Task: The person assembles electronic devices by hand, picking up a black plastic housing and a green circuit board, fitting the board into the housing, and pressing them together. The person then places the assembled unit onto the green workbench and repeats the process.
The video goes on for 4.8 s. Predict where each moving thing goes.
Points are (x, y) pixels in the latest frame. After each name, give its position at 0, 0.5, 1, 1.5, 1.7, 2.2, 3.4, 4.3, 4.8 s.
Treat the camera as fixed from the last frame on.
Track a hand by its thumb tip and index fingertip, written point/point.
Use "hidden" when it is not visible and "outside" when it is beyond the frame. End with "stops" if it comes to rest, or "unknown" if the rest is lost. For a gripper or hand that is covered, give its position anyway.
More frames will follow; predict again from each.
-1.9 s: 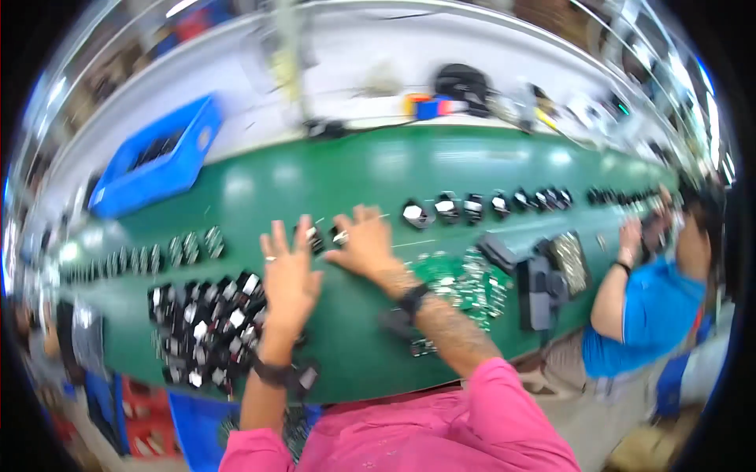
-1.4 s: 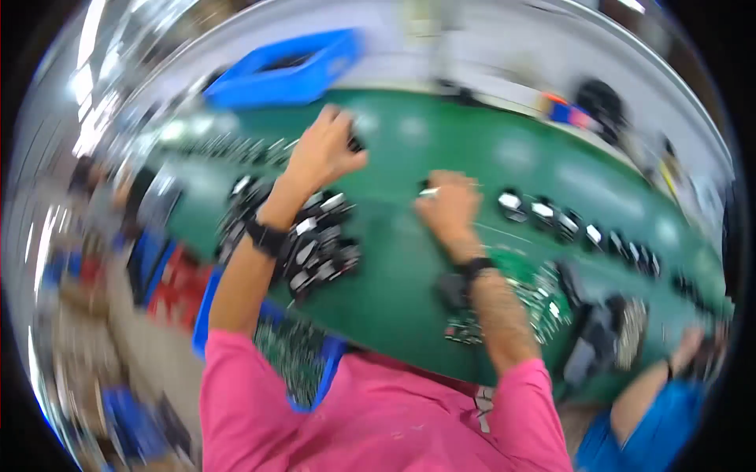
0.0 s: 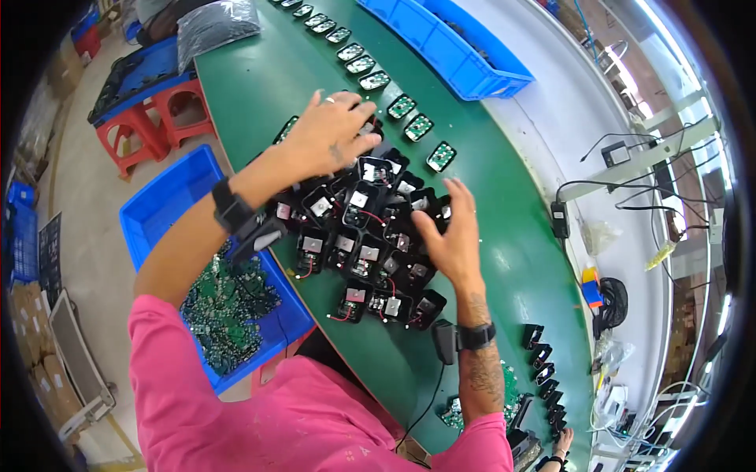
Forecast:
black plastic housing: (421, 205) (421, 209) (361, 135) (343, 158) (343, 158) hidden hidden hidden hidden
black plastic housing: (444, 212) (447, 221) (438, 193) (447, 238) (450, 230) (378, 143) (381, 161) stops
black plastic housing: (390, 307) (390, 307) (390, 307) (390, 307) (390, 307) (390, 307) (390, 307) (390, 307) (400, 279)
black plastic housing: (533, 336) (533, 336) (533, 336) (533, 336) (533, 336) (533, 336) (533, 336) (533, 336) (526, 319)
left hand: (371, 142)/(368, 110) (416, 227)/(430, 190) (350, 156)/(372, 111) (329, 179)/(355, 122) (328, 187)/(348, 135) (350, 319)/(315, 234) (315, 238)/(293, 199) (367, 325)/(352, 282) (396, 287)/(395, 248)
right hand: (418, 217)/(447, 182) (438, 234)/(455, 199) (426, 201)/(450, 171) (443, 198)/(461, 170) (444, 240)/(459, 212) (364, 163)/(386, 146) (431, 260)/(456, 204) (537, 283)/(548, 258) (521, 331)/(540, 308)

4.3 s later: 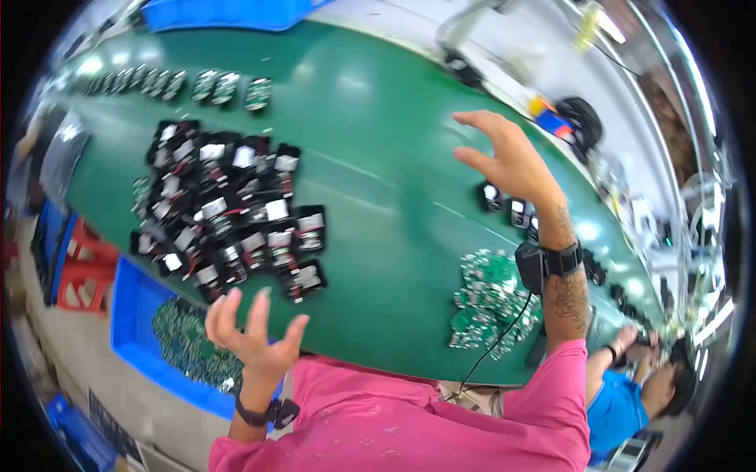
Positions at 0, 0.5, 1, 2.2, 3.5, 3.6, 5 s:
black plastic housing: (305, 280) (276, 256) (138, 123) (138, 169) (192, 133) (192, 133) hidden
black plastic housing: (490, 196) (491, 192) (485, 189) (479, 186) (479, 195) (480, 197) (411, 287)
left hand: (294, 312)/(244, 288) (295, 260)/(259, 230) (149, 117)/(133, 113) (143, 162)/(132, 153) (108, 212)/(91, 203) (136, 233)/(114, 212) (431, 306)/(431, 302)
right hand: (461, 153)/(459, 118) (492, 208)/(499, 173) (482, 201)/(488, 170) (482, 198)/(486, 168) (472, 207)/(484, 178) (470, 212)/(484, 181) (455, 296)/(446, 295)

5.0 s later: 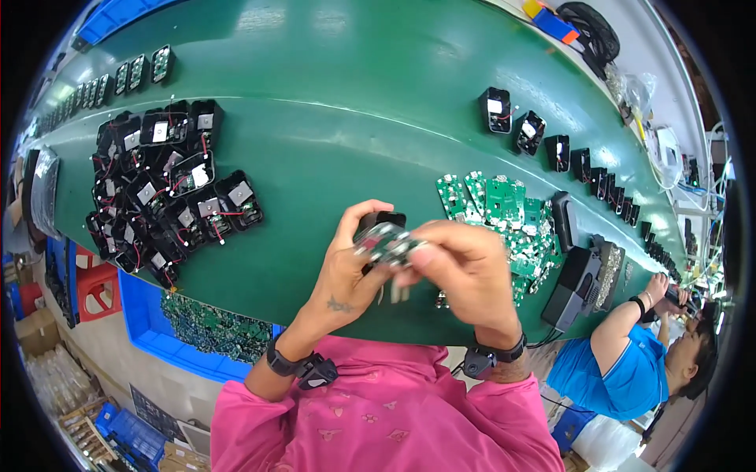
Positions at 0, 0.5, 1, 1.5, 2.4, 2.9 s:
black plastic housing: (380, 231) (382, 237) (384, 239) (399, 240) stops
green circuit board: (390, 245) (397, 258) (411, 261) (403, 249) stops
left hand: (400, 258)/(402, 251) (400, 265)/(404, 238) (390, 259)/(401, 255) (399, 263)/(397, 202) (400, 262)/(399, 208) (408, 264)/(399, 209)
right hand: (419, 249)/(409, 246) (424, 258)/(419, 255) (428, 255)/(420, 243) (422, 247)/(429, 229) (419, 252)/(419, 232) (420, 252)/(425, 246)

